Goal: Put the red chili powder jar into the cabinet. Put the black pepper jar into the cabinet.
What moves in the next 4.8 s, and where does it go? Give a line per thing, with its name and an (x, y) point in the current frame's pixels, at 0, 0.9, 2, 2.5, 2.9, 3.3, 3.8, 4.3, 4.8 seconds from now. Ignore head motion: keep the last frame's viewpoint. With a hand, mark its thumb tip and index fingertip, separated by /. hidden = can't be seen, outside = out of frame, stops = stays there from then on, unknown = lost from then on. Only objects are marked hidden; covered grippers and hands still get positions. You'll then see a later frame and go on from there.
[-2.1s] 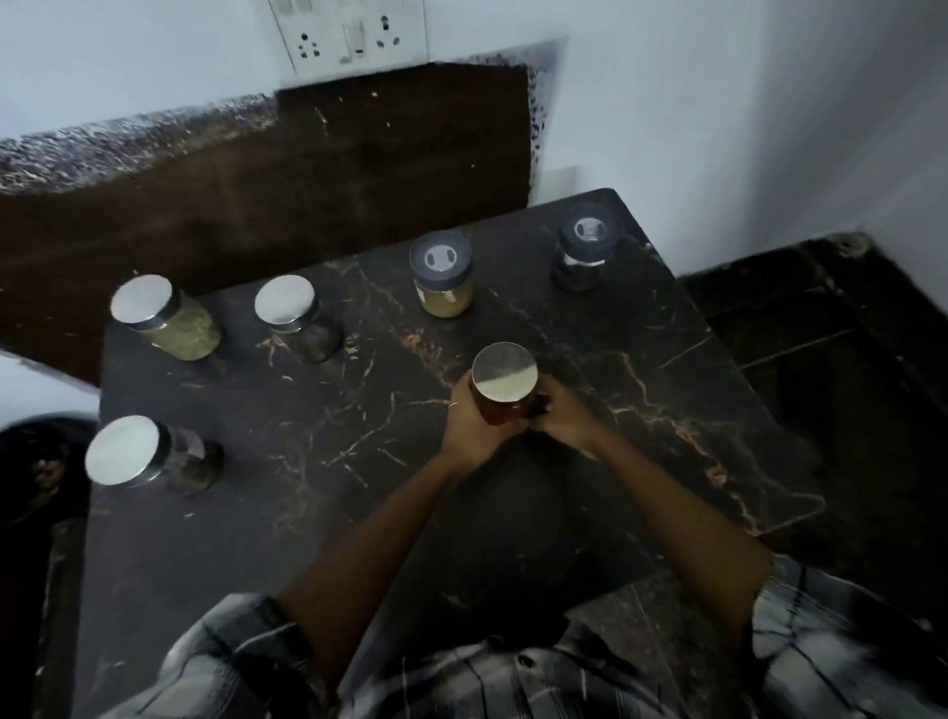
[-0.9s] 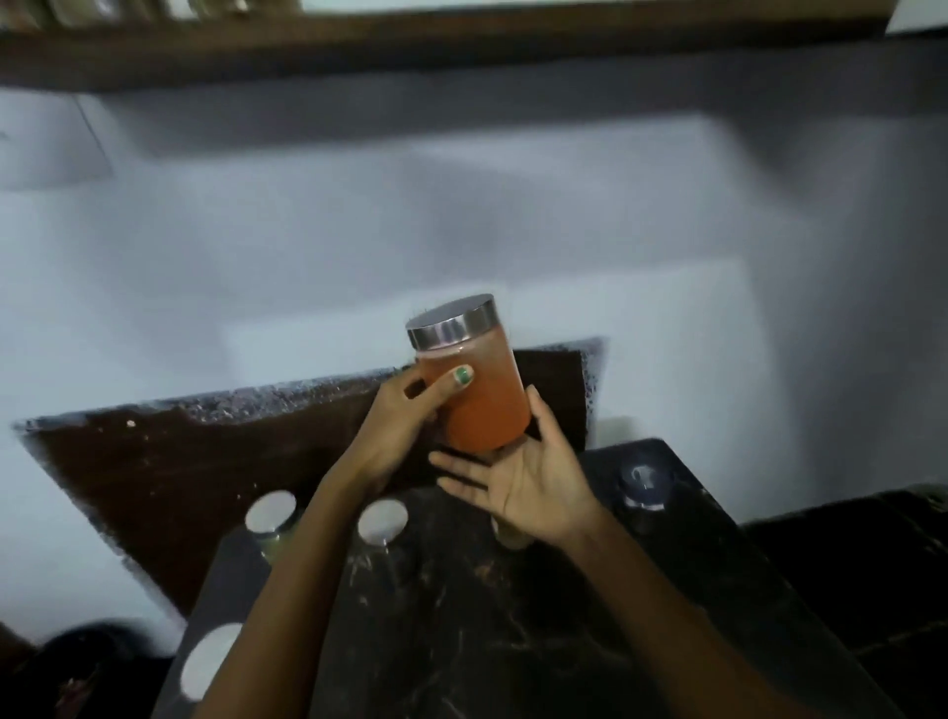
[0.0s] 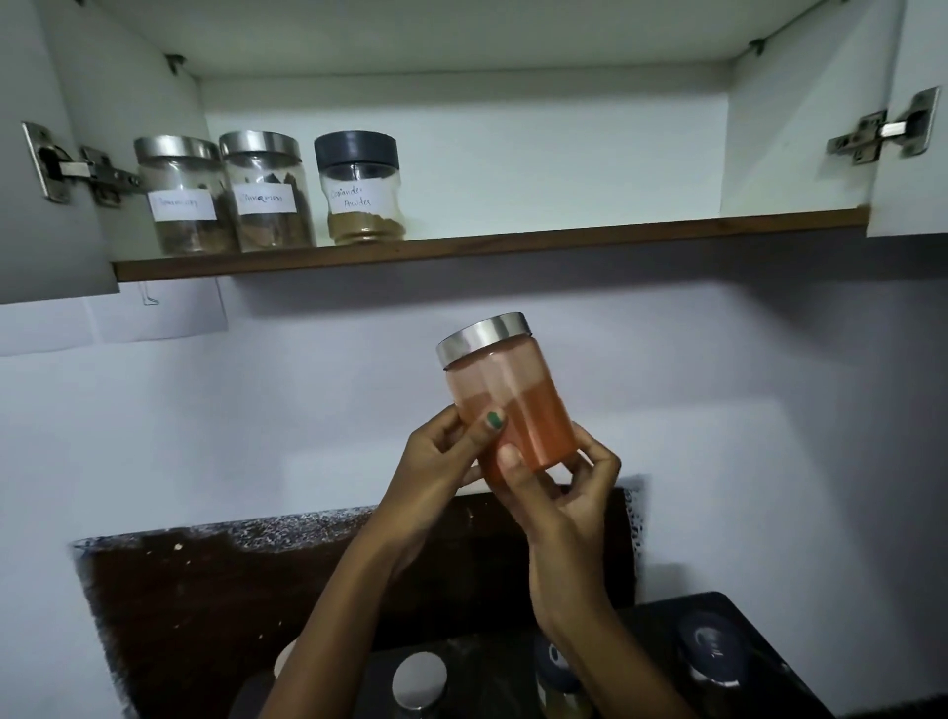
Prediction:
red chili powder jar with steel lid: (508, 397) (545, 367) (514, 180) (475, 176) (472, 182) stops
left hand: (499, 415)/(509, 405) (535, 426)/(506, 362) (509, 237)/(485, 179) (470, 210)/(469, 177) (460, 214)/(454, 210) (459, 226)/(425, 191) (594, 432)/(606, 411) (699, 614)/(700, 585) (739, 718)/(685, 646)
right hand: (505, 452)/(559, 415) (556, 403)/(591, 360) (515, 227)/(553, 184) (481, 207)/(506, 176) (473, 209)/(506, 188) (485, 237)/(520, 187) (653, 400)/(638, 393) (741, 600)/(732, 582) outside/(738, 662)

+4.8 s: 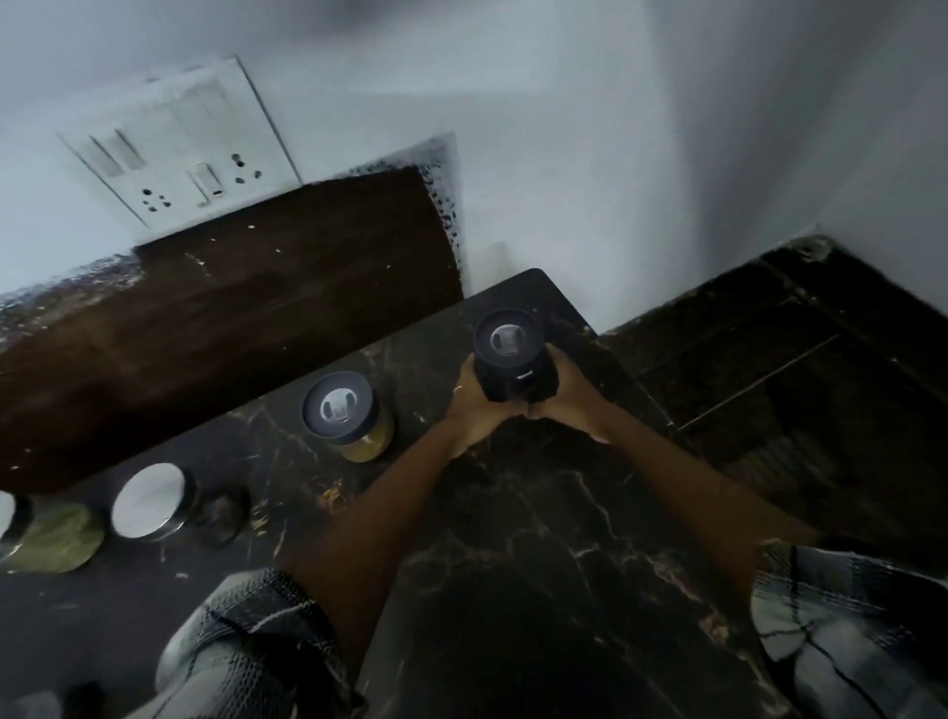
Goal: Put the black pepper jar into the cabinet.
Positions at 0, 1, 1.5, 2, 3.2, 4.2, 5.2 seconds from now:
black pepper jar with dark grey lid: (514, 357) (279, 279) hidden hidden hidden hidden hidden
left hand: (527, 409)/(483, 349) (350, 261)/(322, 251) unknown
right hand: (521, 415)/(539, 345) (357, 308)/(405, 259) unknown

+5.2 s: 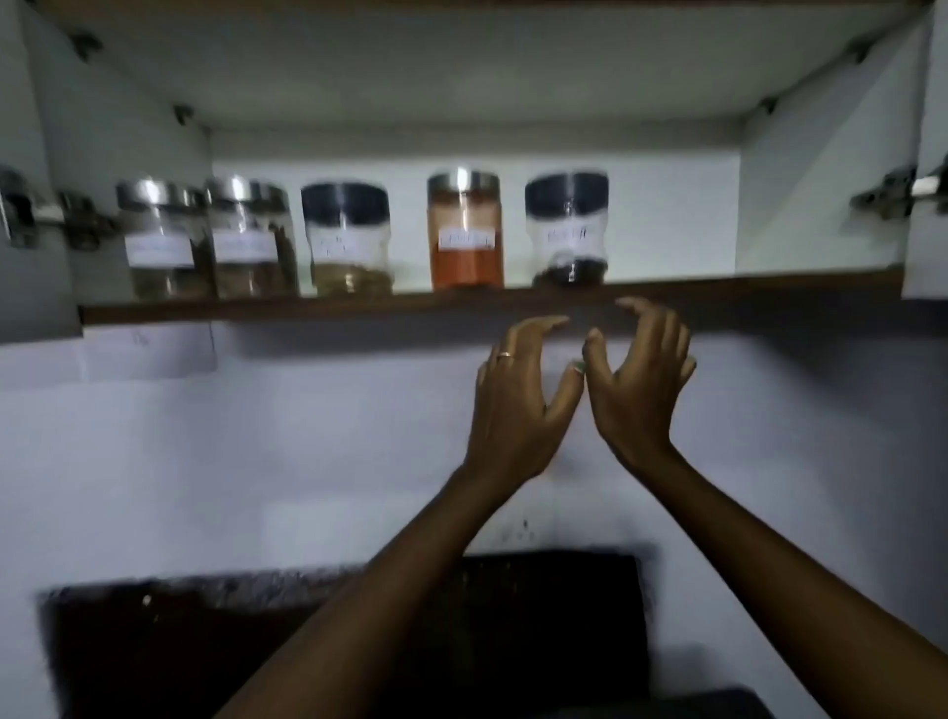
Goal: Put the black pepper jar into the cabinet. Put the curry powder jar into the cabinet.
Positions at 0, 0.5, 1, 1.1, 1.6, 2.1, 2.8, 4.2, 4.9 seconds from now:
curry powder (garam masala) jar with dark grey lid: outside outside outside outside outside (541, 679) (537, 495) (618, 405) (634, 365)
left hand: (575, 359)/(563, 316) (492, 645)/(485, 601) outside outside outside (571, 700)/(519, 645) (541, 459)/(531, 466) (580, 439)/(594, 412) (559, 373)/(591, 350)
right hand: (596, 330)/(620, 299) (527, 609)/(523, 579) outside outside outside (594, 707)/(584, 669) (586, 502)/(550, 493) (623, 430)/(631, 414) (602, 461)/(700, 346)

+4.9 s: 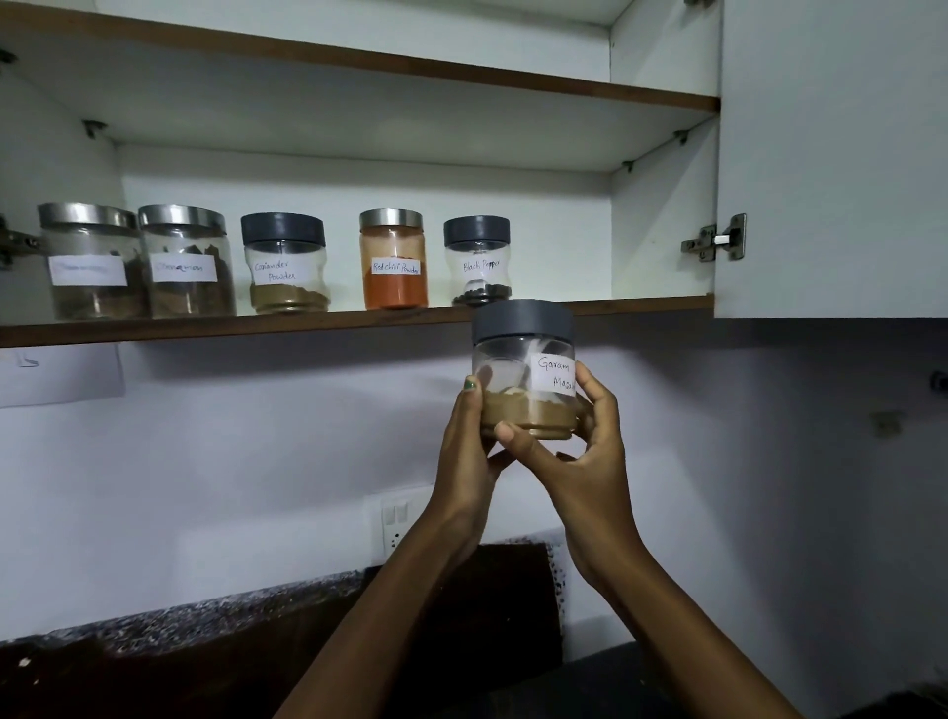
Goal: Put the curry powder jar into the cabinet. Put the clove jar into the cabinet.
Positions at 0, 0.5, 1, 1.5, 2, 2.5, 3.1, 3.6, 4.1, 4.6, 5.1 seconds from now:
curry powder (garam masala) jar with dark grey lid: (524, 371) (564, 341) (567, 242) (550, 261) stops
clove jar with steel lid: outside outside outside outside outside outside outside outside outside outside (397, 437)
left hand: (476, 381)/(499, 364) (528, 362)/(532, 339) (578, 316)/(543, 261) (563, 326)/(537, 272) (559, 332)/(535, 275) (504, 449)/(501, 396) outside outside outside outside/(305, 712) (392, 449)/(407, 444)
right hand: (507, 437)/(569, 358) (548, 399)/(611, 334) (553, 287)/(602, 235) (541, 296)/(584, 256) (538, 293)/(573, 261) (543, 418)/(559, 377) outside outside outside outside (430, 466)/(400, 467)

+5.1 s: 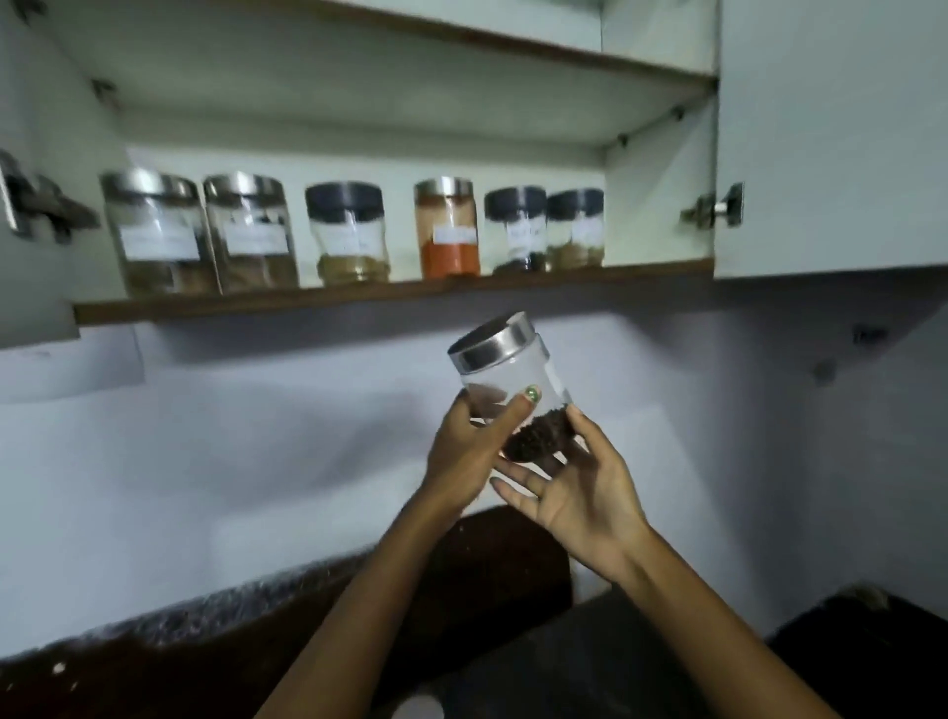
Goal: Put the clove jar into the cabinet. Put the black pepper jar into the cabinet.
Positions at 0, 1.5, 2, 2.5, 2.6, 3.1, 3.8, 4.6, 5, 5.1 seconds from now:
clove jar with steel lid: (515, 387) (587, 344) (666, 318) (683, 218) (668, 221) (636, 231) stops
left hand: (529, 393)/(514, 394) (582, 392)/(551, 333) (669, 361)/(623, 300) (690, 249)/(662, 225) (679, 248)/(647, 227) (656, 265)/(615, 239) (652, 284)/(628, 246) (487, 664)/(477, 625) outside outside
right hand: (555, 407)/(516, 414) (594, 405)/(604, 368) (675, 352)/(676, 321) (690, 239)/(691, 220) (678, 240)/(683, 221) (654, 247)/(648, 242) (648, 279)/(662, 253) (515, 599)/(497, 586) outside outside

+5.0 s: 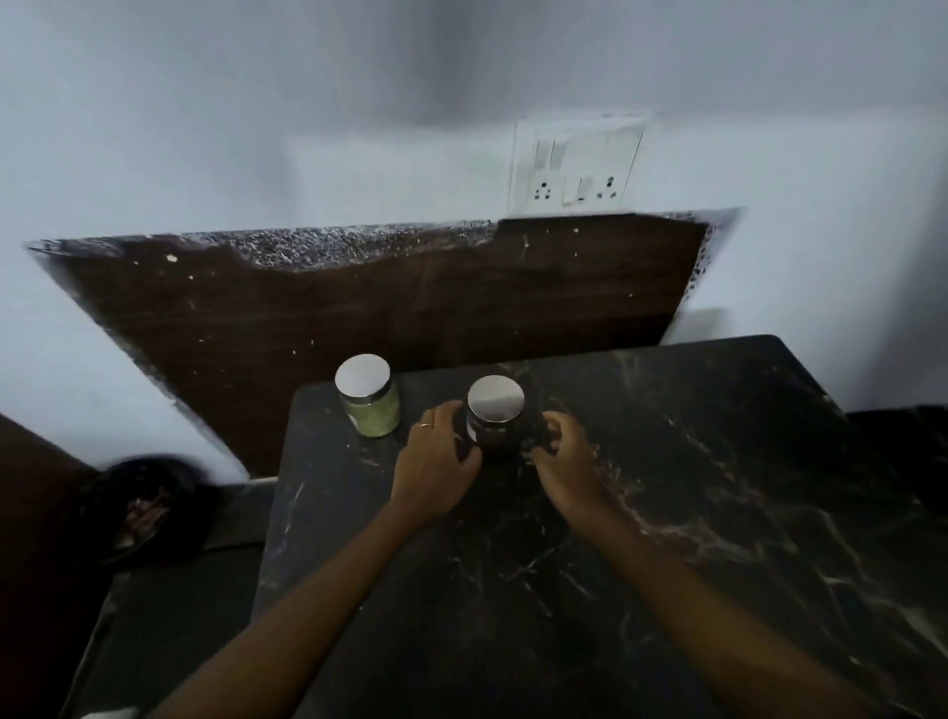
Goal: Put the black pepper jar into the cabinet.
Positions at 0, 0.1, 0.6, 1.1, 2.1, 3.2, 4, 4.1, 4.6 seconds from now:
black pepper jar with steel lid: (496, 418) (496, 418) (501, 409) (586, 283) outside hidden hidden hidden hidden
left hand: (478, 447)/(459, 399) (482, 454)/(462, 409) (516, 433)/(479, 395) (612, 282)/(565, 260) unknown
right hand: (532, 446)/(540, 414) (526, 462)/(541, 424) (521, 458)/(520, 410) (617, 302)/(606, 287) outside unknown

